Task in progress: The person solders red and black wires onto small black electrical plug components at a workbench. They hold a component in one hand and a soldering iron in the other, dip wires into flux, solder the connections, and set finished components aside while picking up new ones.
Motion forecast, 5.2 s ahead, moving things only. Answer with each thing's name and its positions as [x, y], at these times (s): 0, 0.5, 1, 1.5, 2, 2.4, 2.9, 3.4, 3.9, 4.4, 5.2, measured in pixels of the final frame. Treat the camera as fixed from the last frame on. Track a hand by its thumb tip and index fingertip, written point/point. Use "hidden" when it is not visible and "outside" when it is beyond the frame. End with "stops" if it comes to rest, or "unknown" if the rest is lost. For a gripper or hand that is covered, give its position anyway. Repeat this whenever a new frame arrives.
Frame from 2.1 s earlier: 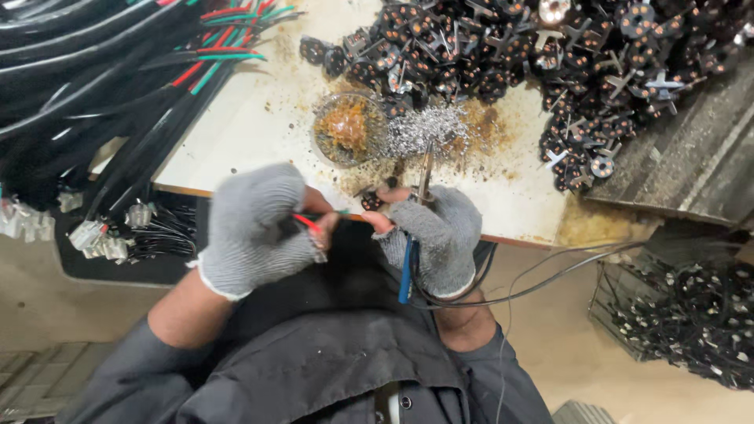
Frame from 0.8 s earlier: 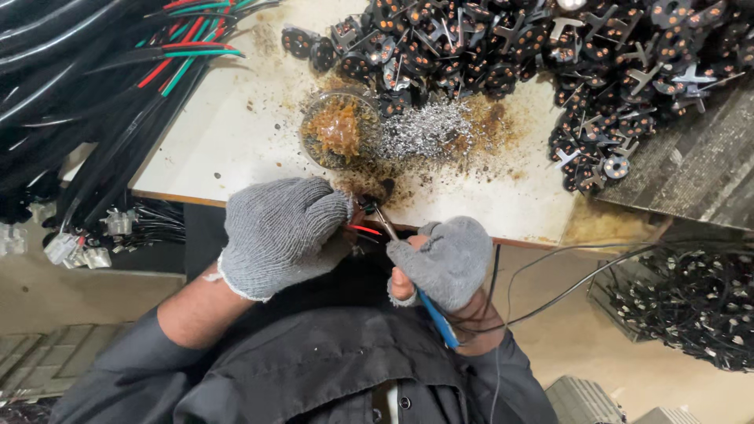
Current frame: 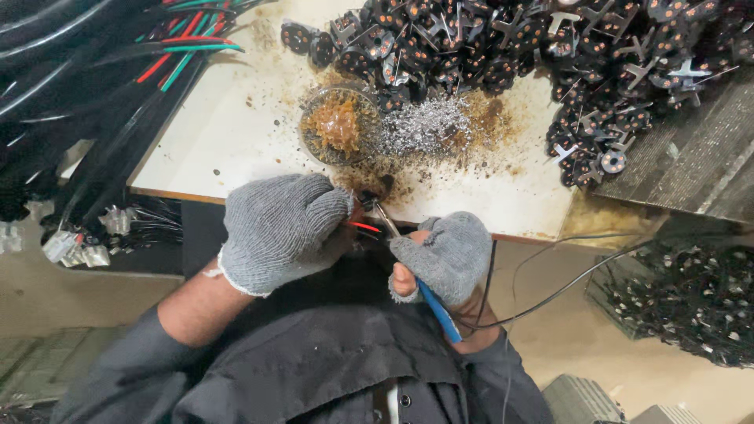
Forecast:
blue-handled soldering iron: [416, 271] [419, 275] [411, 272] [424, 270] [423, 275] [424, 274] [418, 264] [418, 265] [423, 266] [460, 244] [468, 244]
black cable with red and green wires: [352, 223] [353, 222] [353, 221] [352, 222] [354, 223] [354, 223] [352, 222] [355, 220] [355, 220] [344, 237] [349, 229]
left hand: [349, 225]/[338, 213] [352, 220]/[339, 214] [349, 226]/[335, 215] [351, 217]/[340, 212] [347, 229]/[344, 210] [350, 226]/[340, 212] [348, 225]/[341, 211] [351, 234]/[341, 209] [349, 229]/[343, 207] [340, 244]/[337, 241] [356, 240]/[349, 233]
right hand: [386, 265]/[394, 251] [394, 266]/[395, 251] [396, 260]/[386, 256] [395, 264]/[406, 247] [395, 267]/[402, 252] [396, 263]/[402, 245] [385, 251]/[387, 237] [386, 258]/[389, 249] [388, 259]/[403, 234] [436, 269]/[425, 208] [409, 233]/[464, 217]

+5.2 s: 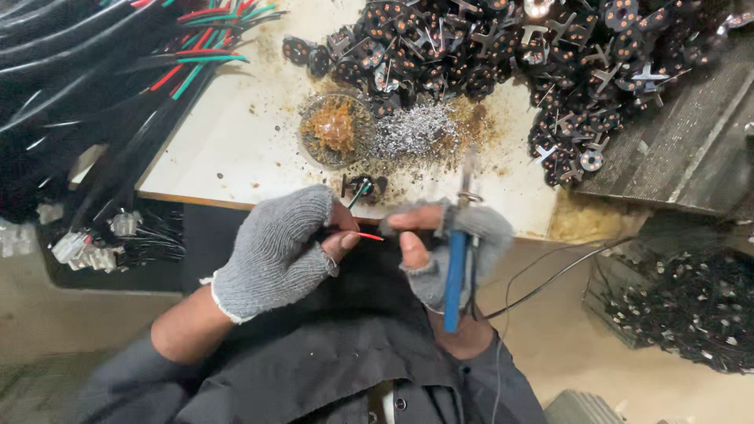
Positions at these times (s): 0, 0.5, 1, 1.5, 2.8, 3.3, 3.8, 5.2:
blue-handled soldering iron: [459, 239] [447, 240] [442, 249] [444, 218] [450, 230] [532, 219] [456, 248] [408, 224]
black cable with red and green wires: [346, 228] [358, 232] [358, 241] [256, 138] [257, 169] [336, 267] [357, 271] [350, 208]
small round black plug component: [360, 186] [363, 187] [364, 195] [257, 69] [247, 103] [366, 230] [384, 232] [362, 202]
left hand: [353, 239]/[346, 232] [361, 246]/[354, 234] [362, 256]/[349, 248] [287, 149]/[265, 151] [291, 163]/[268, 175] [357, 300]/[334, 278] [376, 295]/[361, 285] [350, 212]/[342, 206]
right hand: [404, 232]/[455, 213] [383, 235]/[427, 227] [379, 247]/[413, 236] [409, 206]/[429, 200] [408, 213]/[433, 207] [482, 241]/[483, 236] [386, 242]/[404, 216] [364, 216]/[375, 195]

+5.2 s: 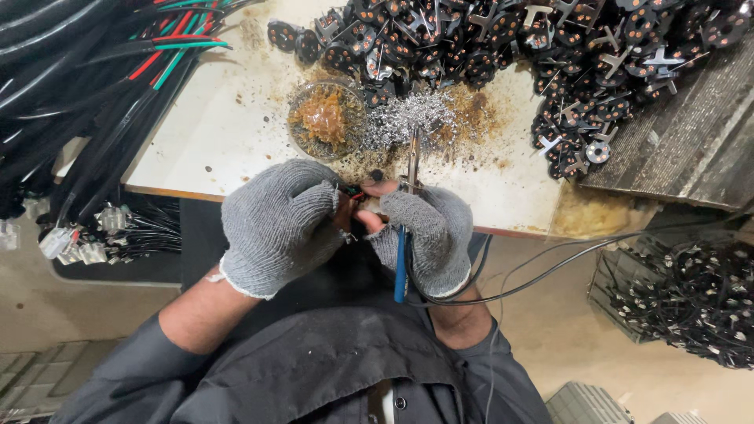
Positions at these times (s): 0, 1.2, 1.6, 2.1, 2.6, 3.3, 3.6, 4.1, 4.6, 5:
blue-handled soldering iron: [405, 219] [406, 269] [406, 268] [415, 270] [414, 269] [422, 266] [424, 264] [428, 249] [414, 272] [412, 274]
right hand: [360, 211]/[370, 188] [379, 257]/[382, 242] [382, 253]/[379, 240] [391, 257]/[390, 240] [387, 257]/[389, 241] [395, 258]/[403, 240] [399, 252]/[406, 235] [389, 248]/[403, 226] [385, 246]/[392, 238] [381, 264]/[388, 254]

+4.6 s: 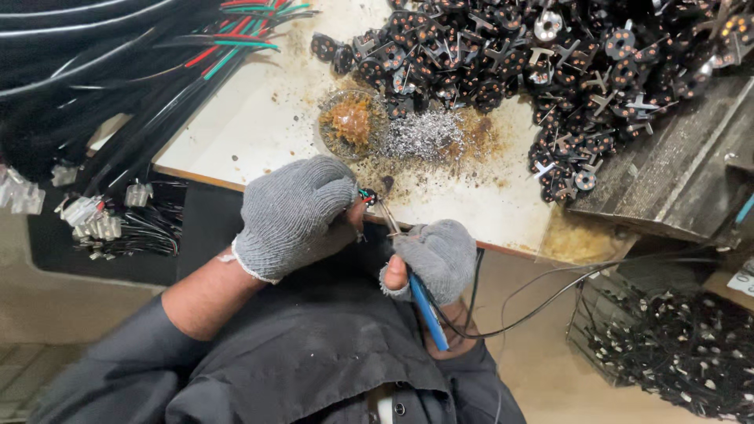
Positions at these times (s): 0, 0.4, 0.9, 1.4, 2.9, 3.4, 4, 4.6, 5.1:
blue-handled soldering iron: [413, 277] [413, 276] [449, 241] [422, 227] [578, 167] [437, 240] [437, 230] [463, 226] [466, 219]
small round black plug component: hidden hidden hidden hidden hidden [373, 213] [369, 214] [369, 200] [371, 194]
left hand: [361, 210]/[350, 202] [360, 210]/[351, 199] [360, 214]/[352, 199] [355, 219]/[349, 202] [353, 241]/[341, 226] [369, 232]/[371, 202] [345, 229]/[365, 212] [356, 225]/[375, 197] [390, 292]/[382, 279]
right hand: [388, 250]/[395, 243] [385, 265]/[392, 256] [419, 241]/[419, 216] [376, 211]/[394, 200] [543, 146]/[605, 131] [386, 224]/[437, 217] [380, 219]/[433, 208] [414, 202]/[454, 196] [416, 203]/[467, 198]

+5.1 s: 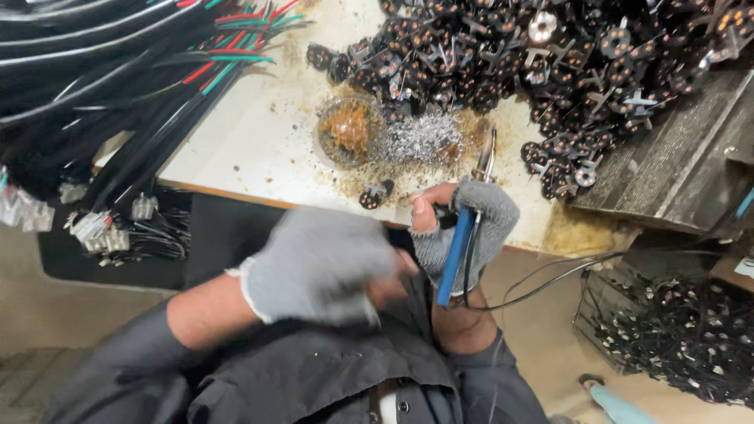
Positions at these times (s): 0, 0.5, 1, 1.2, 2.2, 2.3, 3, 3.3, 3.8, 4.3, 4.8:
blue-handled soldering iron: [467, 219] [441, 220] [423, 212] [417, 217] [455, 242] [451, 245] [445, 267] [447, 263] [440, 250] [439, 220] [417, 222]
black cable with red and green wires: hidden hidden hidden hidden [328, 249] [338, 251] [332, 256] [335, 258] [337, 249] [285, 148] [291, 154]
left hand: [394, 295]/[385, 283] outside [360, 272]/[352, 254] [218, 133]/[195, 140] [309, 264]/[305, 258] [326, 260]/[315, 257] [353, 266]/[349, 250] [346, 268]/[348, 261] [359, 264]/[351, 251] [320, 155]/[297, 150] [328, 158]/[311, 154]
right hand: [417, 205]/[468, 198] [395, 208]/[406, 210] [372, 207]/[399, 203] [365, 210]/[396, 205] [388, 271]/[449, 225] [388, 252]/[447, 219] [370, 272]/[395, 261] [378, 265]/[440, 235] [374, 258]/[396, 244] [394, 199]/[425, 195] [366, 211]/[395, 206]

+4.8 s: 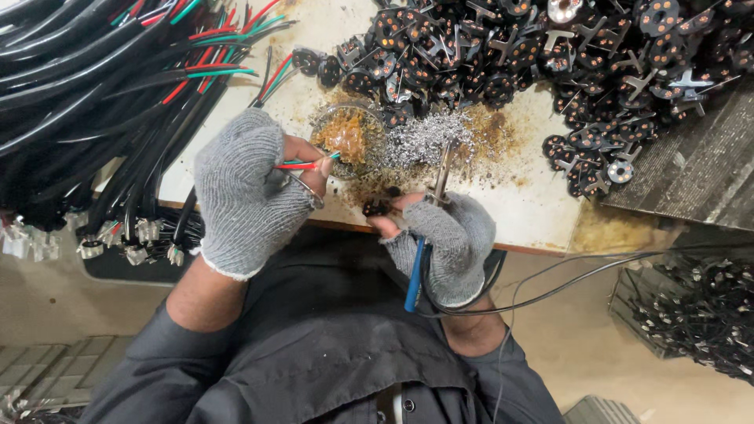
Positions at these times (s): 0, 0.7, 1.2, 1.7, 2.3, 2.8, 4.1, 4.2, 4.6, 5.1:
blue-handled soldering iron: [428, 230] [419, 235] [441, 260] [433, 281] [425, 281] [436, 280] [426, 283] [429, 283] [463, 251] [445, 229]
black cable with red and green wires: [289, 165] [316, 227] [345, 228] [349, 223] stops
left hand: [329, 166]/[310, 163] [347, 236]/[338, 232] [356, 247]/[351, 219] [358, 236]/[349, 217] [360, 242]/[349, 216] [363, 241]/[347, 216] [363, 240]/[348, 216] [363, 241]/[349, 216] [364, 239]/[344, 218] [364, 235]/[350, 214]
right hand: [373, 219]/[403, 213] [381, 209]/[392, 208] [407, 284]/[429, 223] [402, 274]/[407, 251] [398, 265]/[398, 250] [409, 267]/[414, 244] [403, 271]/[405, 254] [407, 271]/[409, 255] [416, 256]/[425, 226] [397, 221]/[415, 207]

